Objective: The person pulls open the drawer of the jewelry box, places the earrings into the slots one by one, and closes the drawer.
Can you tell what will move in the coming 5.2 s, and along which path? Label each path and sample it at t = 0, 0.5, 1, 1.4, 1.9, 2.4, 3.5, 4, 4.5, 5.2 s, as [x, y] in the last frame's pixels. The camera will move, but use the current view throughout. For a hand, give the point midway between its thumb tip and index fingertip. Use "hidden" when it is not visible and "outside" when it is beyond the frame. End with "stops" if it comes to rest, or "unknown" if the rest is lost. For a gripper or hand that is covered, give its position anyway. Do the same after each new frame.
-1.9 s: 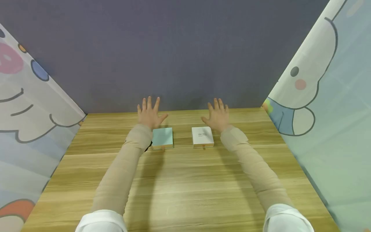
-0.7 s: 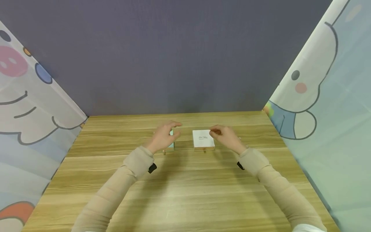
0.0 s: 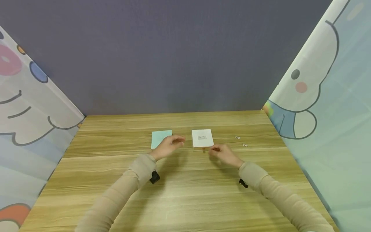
left hand: [184, 142] [185, 142] [191, 133] [192, 129] [194, 132] stops
right hand: [209, 153] [208, 158] [205, 155] [205, 153] [204, 153] [203, 154] [201, 154] [202, 155] [202, 157] [203, 159]

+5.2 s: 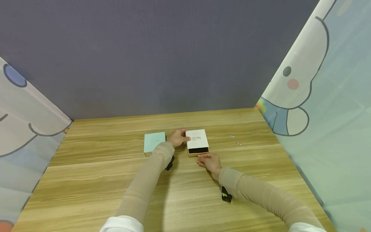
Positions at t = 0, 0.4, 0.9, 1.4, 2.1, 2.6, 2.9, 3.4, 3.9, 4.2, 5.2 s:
right hand: [198, 160] [198, 162] [198, 164] [199, 165] [199, 166] [199, 166] [199, 166] [203, 169] [216, 159] [226, 148] [242, 144]

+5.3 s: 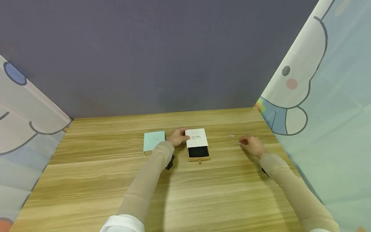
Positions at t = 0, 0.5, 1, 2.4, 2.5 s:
small silver earring: [240, 143] [240, 143] [239, 143] [233, 137] [231, 137]
right hand: [241, 144] [241, 145] [241, 145] [236, 139] [233, 139]

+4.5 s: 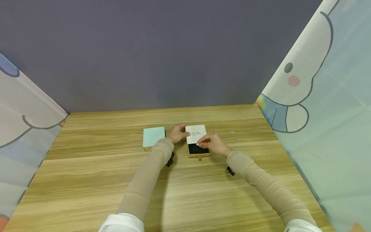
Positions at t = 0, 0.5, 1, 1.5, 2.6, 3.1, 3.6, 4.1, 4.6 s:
right hand: [198, 147] [195, 150] [194, 152] [194, 151] [194, 150] [194, 151] [194, 150] [204, 146] [225, 138]

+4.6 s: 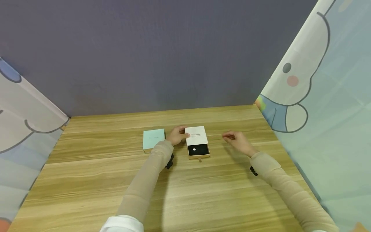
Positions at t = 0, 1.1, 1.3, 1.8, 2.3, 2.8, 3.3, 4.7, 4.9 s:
small silver earring: [237, 140] [237, 140] [237, 140] [237, 141] [237, 140] [237, 140] [230, 139] [215, 139] [213, 140]
right hand: [224, 139] [239, 140] [239, 141] [238, 142] [239, 142] [238, 141] [231, 141] [216, 142] [213, 143]

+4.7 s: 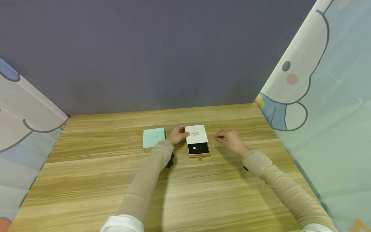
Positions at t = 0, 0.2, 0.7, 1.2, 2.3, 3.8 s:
small silver earring: [215, 138] [213, 139] [208, 142] [205, 143] [201, 147] [200, 148]
right hand: [215, 140] [213, 142] [209, 144] [206, 146] [202, 148] [201, 150]

